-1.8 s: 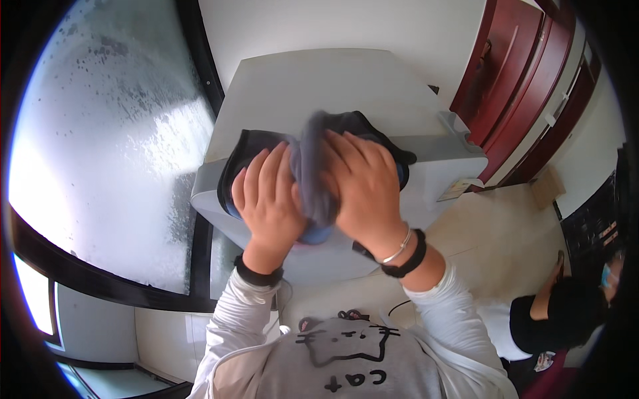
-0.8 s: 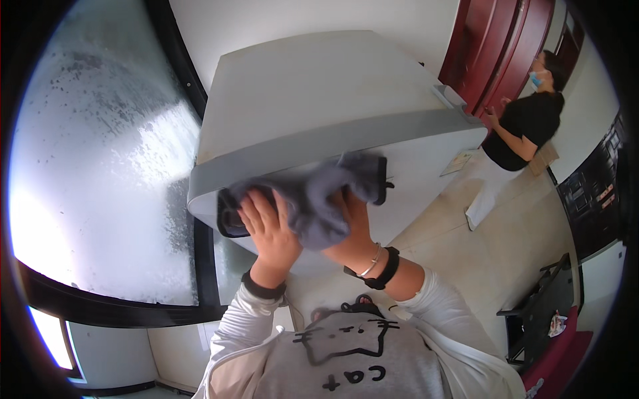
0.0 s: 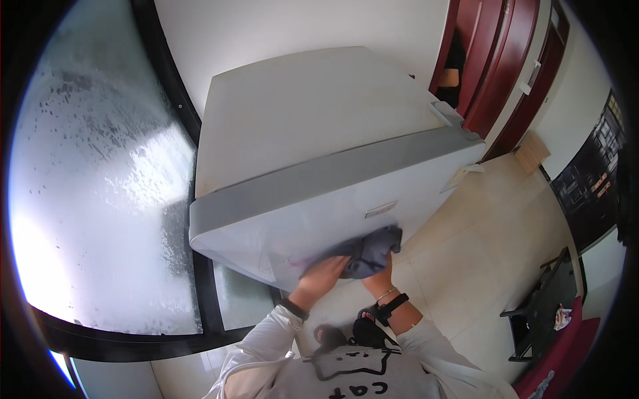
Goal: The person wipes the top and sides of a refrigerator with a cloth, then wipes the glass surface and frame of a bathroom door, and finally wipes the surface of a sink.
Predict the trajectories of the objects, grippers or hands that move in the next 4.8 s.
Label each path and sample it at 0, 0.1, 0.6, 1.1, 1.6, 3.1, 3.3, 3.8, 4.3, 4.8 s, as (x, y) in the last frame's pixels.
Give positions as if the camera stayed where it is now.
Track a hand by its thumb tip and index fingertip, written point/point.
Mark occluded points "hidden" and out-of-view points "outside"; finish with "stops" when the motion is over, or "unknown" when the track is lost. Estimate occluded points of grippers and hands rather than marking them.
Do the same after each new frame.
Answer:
gray and blue cleaning cloth: (363, 252) (373, 242) (371, 234) (348, 243) outside hidden hidden hidden hidden hidden
left hand: (336, 265)/(349, 249) (347, 258)/(361, 238) (344, 248)/(357, 230) (292, 276)/(285, 266) outside unknown
right hand: (368, 247)/(368, 235) (364, 239)/(366, 226) (362, 243)/(368, 221) (364, 218)/(361, 216) (348, 365)/(327, 375) unknown

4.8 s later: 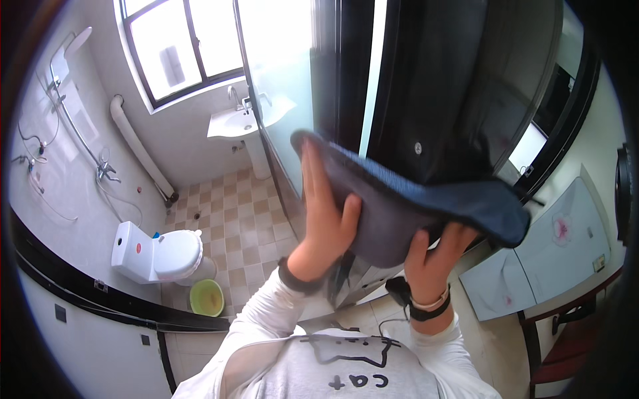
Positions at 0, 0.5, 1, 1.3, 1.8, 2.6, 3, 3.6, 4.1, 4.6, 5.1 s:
gray and blue cleaning cloth: (399, 204) (400, 241) (394, 261) (437, 233) (450, 241) (99, 316) (82, 259) (101, 285) (92, 270) (80, 269) (70, 264)
left hand: (351, 185)/(311, 142) (355, 198)/(332, 158) (367, 248)/(374, 230) (398, 250)/(414, 229) (415, 254)/(428, 241) (91, 330)/(78, 337) (86, 269)/(81, 258) (95, 284)/(87, 272) (92, 273)/(78, 258) (79, 268)/(66, 253) (63, 265)/(48, 259)
right hand: (413, 230)/(454, 198) (387, 250)/(415, 213) (374, 257)/(385, 224) (423, 243)/(432, 211) (402, 248)/(422, 222) (110, 300)/(103, 271) (84, 278)/(77, 262) (103, 302)/(96, 283) (94, 276)/(95, 265) (80, 269)/(84, 267) (73, 269)/(74, 261)

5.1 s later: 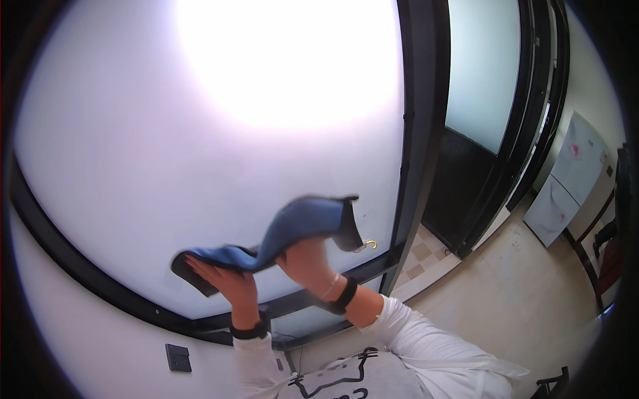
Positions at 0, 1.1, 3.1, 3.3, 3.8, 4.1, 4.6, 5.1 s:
gray and blue cleaning cloth: (272, 242) (207, 268) (260, 128) (290, 202) (240, 201) (226, 221) (204, 263) (203, 281)
left hand: (243, 255)/(200, 250) (189, 264)/(148, 272) (235, 154)/(234, 115) (262, 206)/(265, 172) (223, 214)/(215, 187) (190, 242)/(172, 217) (181, 273)/(161, 261) (192, 282)/(182, 269)
right hand: (273, 253)/(279, 237) (213, 267)/(219, 255) (272, 159)/(266, 129) (294, 205)/(293, 179) (253, 210)/(256, 190) (233, 216)/(240, 200) (210, 254)/(216, 248) (213, 282)/(213, 272)

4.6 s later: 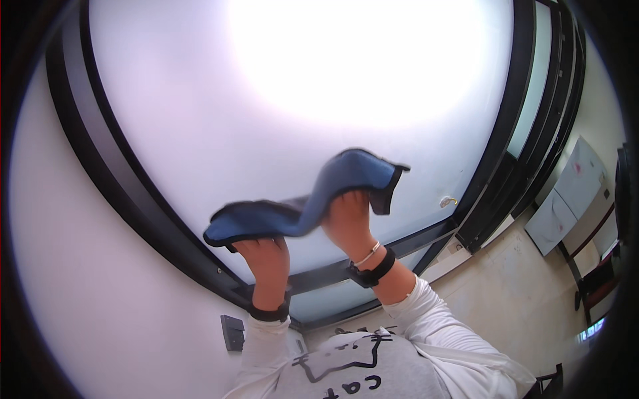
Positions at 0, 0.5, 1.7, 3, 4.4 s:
gray and blue cleaning cloth: (308, 207) (284, 233) (377, 244) (276, 161) (342, 214)
left hand: (267, 221)/(248, 204) (275, 233)/(256, 221) (374, 253)/(370, 235) (293, 178)/(273, 159) (339, 221)/(325, 203)
right hand: (318, 198)/(327, 192) (298, 235)/(298, 224) (382, 252)/(382, 249) (302, 168)/(291, 152) (346, 213)/(347, 190)

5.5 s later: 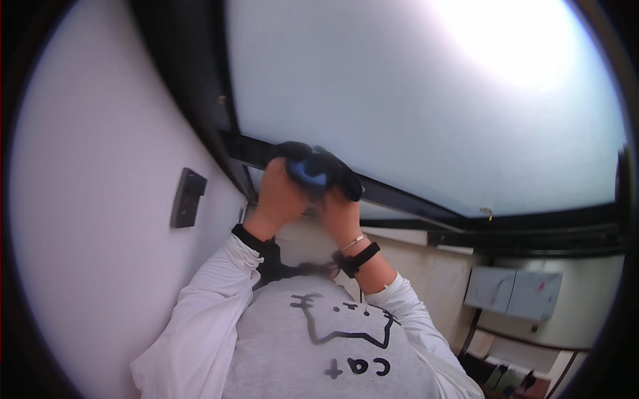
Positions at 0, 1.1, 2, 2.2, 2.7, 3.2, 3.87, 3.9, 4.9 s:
gray and blue cleaning cloth: (316, 172) (361, 194) (476, 212) (470, 225) (518, 234) (534, 238) (541, 221) (541, 219) (456, 88)
left hand: (311, 182)/(309, 157) (355, 201)/(368, 188) (470, 226)/(478, 212) (464, 237)/(470, 225) (515, 238)/(522, 227) (531, 234)/(539, 228) (537, 226)/(543, 221) (536, 224)/(542, 221) (459, 88)/(453, 81)
right hand: (320, 198)/(324, 183) (360, 216)/(359, 211) (465, 226)/(476, 210) (468, 228)/(474, 213) (516, 237)/(522, 234) (532, 245)/(538, 245) (531, 225)/(536, 223) (532, 223)/(537, 221) (452, 95)/(456, 90)

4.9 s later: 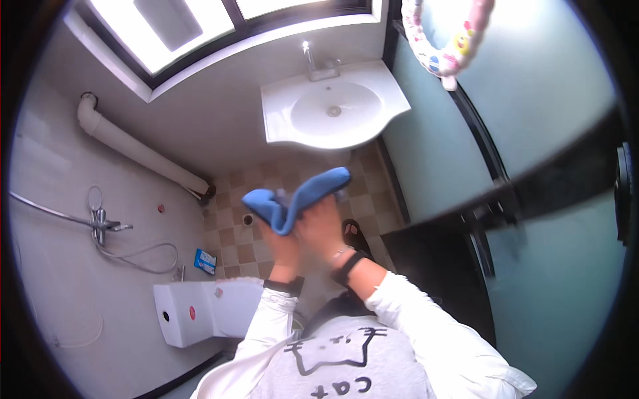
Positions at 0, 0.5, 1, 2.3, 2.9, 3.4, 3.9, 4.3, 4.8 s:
gray and blue cleaning cloth: (293, 202) (286, 158) (288, 139) (284, 113) (281, 118) (288, 144) (314, 154) (329, 159) (351, 154)
left hand: (286, 210)/(276, 197) (275, 160)/(266, 149) (283, 143)/(282, 130) (276, 121)/(274, 106) (269, 127)/(271, 110) (278, 150)/(284, 135) (301, 158)/(307, 149) (318, 172)/(322, 162) (337, 176)/(341, 165)
right hand: (294, 223)/(299, 201) (295, 169)/(301, 151) (290, 153)/(296, 137) (280, 125)/(285, 110) (273, 133)/(278, 119) (289, 156)/(296, 142) (323, 165)/(331, 156) (333, 167)/(338, 161) (358, 157)/(361, 149)

